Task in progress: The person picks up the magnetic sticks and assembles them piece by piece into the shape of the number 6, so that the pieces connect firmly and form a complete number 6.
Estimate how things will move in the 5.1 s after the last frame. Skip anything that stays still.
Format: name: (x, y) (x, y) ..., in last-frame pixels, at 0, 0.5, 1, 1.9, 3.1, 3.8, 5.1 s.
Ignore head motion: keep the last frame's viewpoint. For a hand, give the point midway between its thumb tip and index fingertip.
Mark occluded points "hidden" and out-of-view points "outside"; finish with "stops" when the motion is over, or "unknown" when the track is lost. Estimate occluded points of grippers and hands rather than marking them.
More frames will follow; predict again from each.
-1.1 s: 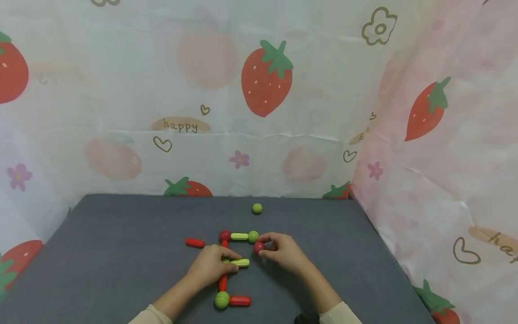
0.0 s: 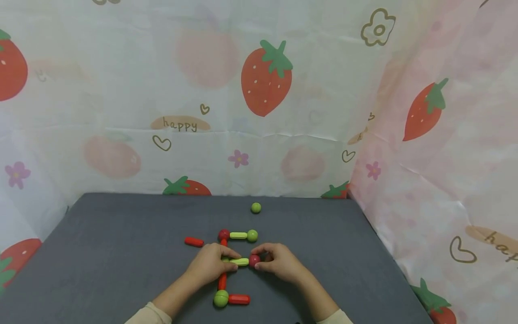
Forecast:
red magnetic stick: (194, 242) (194, 242) (194, 242) (194, 242) (198, 239) (230, 255) (247, 282)
left hand: (239, 256) (238, 256) (236, 252) (201, 233) (202, 235) (231, 250) (245, 275)

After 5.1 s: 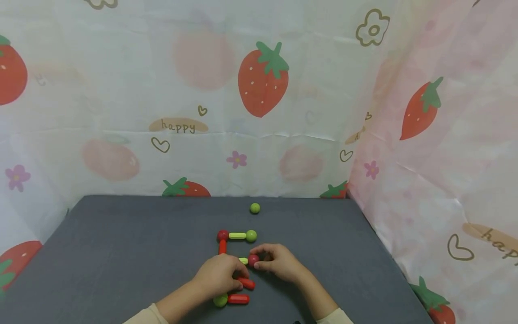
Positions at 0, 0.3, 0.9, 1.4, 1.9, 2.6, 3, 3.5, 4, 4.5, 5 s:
red magnetic ball: (253, 260) (254, 261) (253, 261) (253, 261) (252, 261) (249, 258) (246, 253) (243, 250) stops
red magnetic stick: (246, 283) (246, 282) (246, 282) (246, 282) (246, 282) (246, 281) (245, 280) (247, 272) (249, 267) (246, 262) (245, 264)
red and green stick-and-ball assembly: (232, 263) (232, 263) (232, 263) (232, 263) (232, 262) (229, 259) (226, 255) (223, 252) stops
left hand: (244, 276) (244, 273) (237, 254) (236, 258) (236, 257) (232, 254) (230, 250) (228, 247) stops
right hand: (250, 253) (250, 253) (249, 253) (249, 253) (247, 257) (243, 274) (243, 275) (245, 268) (248, 261) (245, 257) (244, 258)

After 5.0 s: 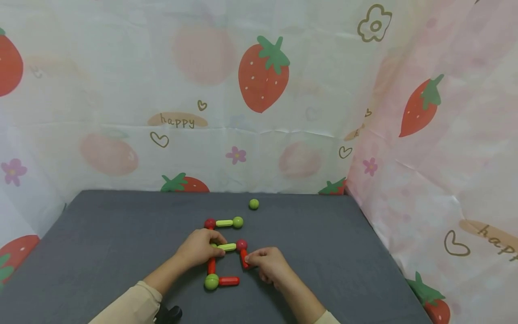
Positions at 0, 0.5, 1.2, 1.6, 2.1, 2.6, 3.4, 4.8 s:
left hand: (226, 243) (226, 242) (228, 259) (230, 273) stops
right hand: (243, 253) (242, 254) (242, 255) (245, 256) (247, 256) (254, 220) (253, 199) (252, 200)

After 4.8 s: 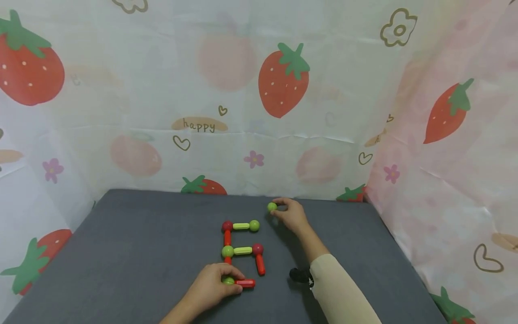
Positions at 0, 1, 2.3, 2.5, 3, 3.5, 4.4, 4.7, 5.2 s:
green magnetic ball: (272, 208) (271, 242) (263, 282) stops
right hand: (268, 204) (268, 236) (261, 274) (260, 275) (259, 274) (262, 261) (260, 251) (258, 255) (258, 257)

